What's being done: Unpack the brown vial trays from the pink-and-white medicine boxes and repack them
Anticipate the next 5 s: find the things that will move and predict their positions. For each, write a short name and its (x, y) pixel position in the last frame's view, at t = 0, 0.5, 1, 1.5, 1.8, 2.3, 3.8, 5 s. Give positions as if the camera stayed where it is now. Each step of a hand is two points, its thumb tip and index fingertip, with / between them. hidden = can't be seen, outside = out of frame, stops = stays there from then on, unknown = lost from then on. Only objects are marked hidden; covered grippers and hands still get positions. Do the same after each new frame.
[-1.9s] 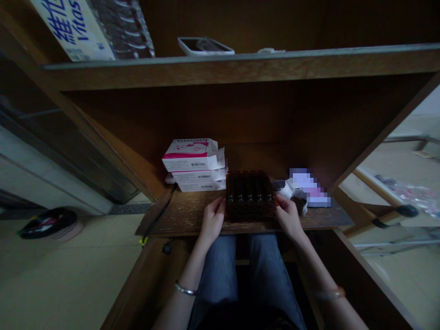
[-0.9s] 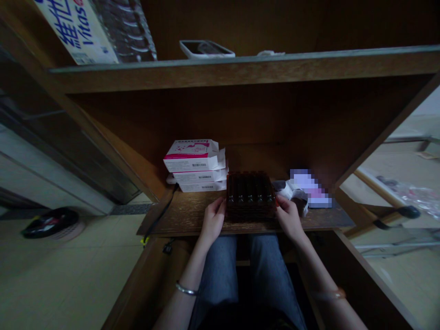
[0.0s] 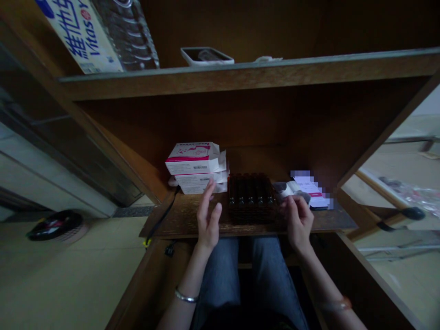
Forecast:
bunch of brown vial trays: (252, 192) (252, 192) (252, 192) (252, 192) (252, 192) (252, 190) (251, 174) (251, 180)
left hand: (220, 203)/(217, 183) (235, 207)/(233, 190) (237, 209)/(231, 190) (241, 214)/(231, 189) (242, 213)/(227, 187) (245, 208)/(229, 190) (245, 187)/(236, 163) (255, 195)/(240, 174)
right hand: (288, 198)/(285, 203) (273, 208)/(271, 192) (270, 211)/(271, 194) (266, 215)/(271, 194) (266, 213)/(272, 193) (281, 199)/(276, 186) (265, 186)/(269, 163) (258, 190)/(263, 175)

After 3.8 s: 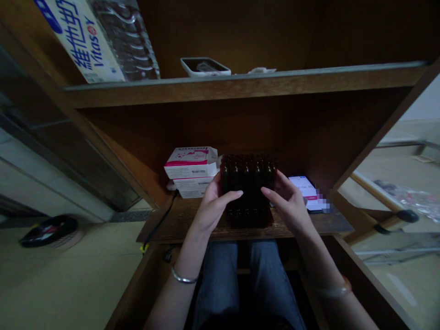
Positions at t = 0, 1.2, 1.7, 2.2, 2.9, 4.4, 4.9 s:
bunch of brown vial trays: (248, 179) (248, 185) (248, 184) (252, 178) (259, 178) (253, 185) (247, 200)
left hand: (242, 192)/(234, 168) (252, 199)/(237, 179) (247, 178)/(240, 170) unknown
right hand: (262, 190)/(266, 168) (255, 195)/(260, 180) (258, 178)/(260, 173) (265, 169)/(263, 169) (273, 167)/(270, 163) (267, 188)/(298, 150) (267, 198)/(264, 179)

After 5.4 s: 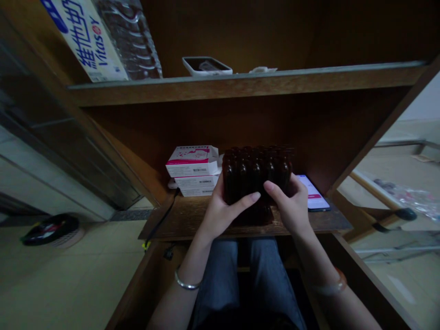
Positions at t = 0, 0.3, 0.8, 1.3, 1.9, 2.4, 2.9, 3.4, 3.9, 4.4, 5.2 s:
bunch of brown vial trays: (257, 175) (248, 178) (235, 176) (233, 178) (231, 180) (246, 191) (243, 184) (249, 179) (267, 175) (280, 166) (281, 175)
folded white paper leaflet: hidden hidden (296, 200) (295, 209) (296, 204) (291, 187) (256, 186) (263, 181) (283, 176) (295, 173) (286, 185)
pink-and-white medicine box: (192, 160) (192, 160) (192, 160) (192, 160) (192, 160) (192, 160) (192, 160) (192, 160) (193, 161) (205, 170) (221, 174)
left hand: (258, 194)/(244, 167) (245, 184)/(236, 172) (232, 180)/(225, 171) (229, 182)/(222, 172) (227, 184)/(220, 173) (238, 192)/(232, 180) (237, 188)/(229, 175) (231, 174)/(238, 170) (207, 172)/(213, 149) (232, 191)/(237, 149) (246, 194)/(267, 159)
right hand: (260, 183)/(267, 180) (264, 182)/(259, 182) (302, 204)/(309, 196) (307, 206)/(302, 207) (304, 210)/(303, 211) (301, 182)/(290, 186) (262, 180)/(277, 158) (249, 179)/(251, 174) (272, 170)/(267, 168) (278, 165)/(287, 160) (268, 180)/(280, 169)

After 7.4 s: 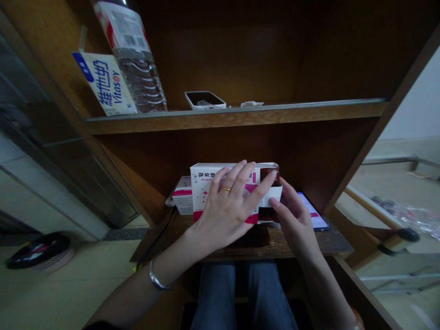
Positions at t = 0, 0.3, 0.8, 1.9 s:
pink-and-white medicine box: (225, 193) (227, 191) (228, 192) (243, 203)
left hand: (254, 210)/(272, 173) (256, 205)/(271, 170) (258, 203)/(272, 168) (265, 223)/(287, 203)

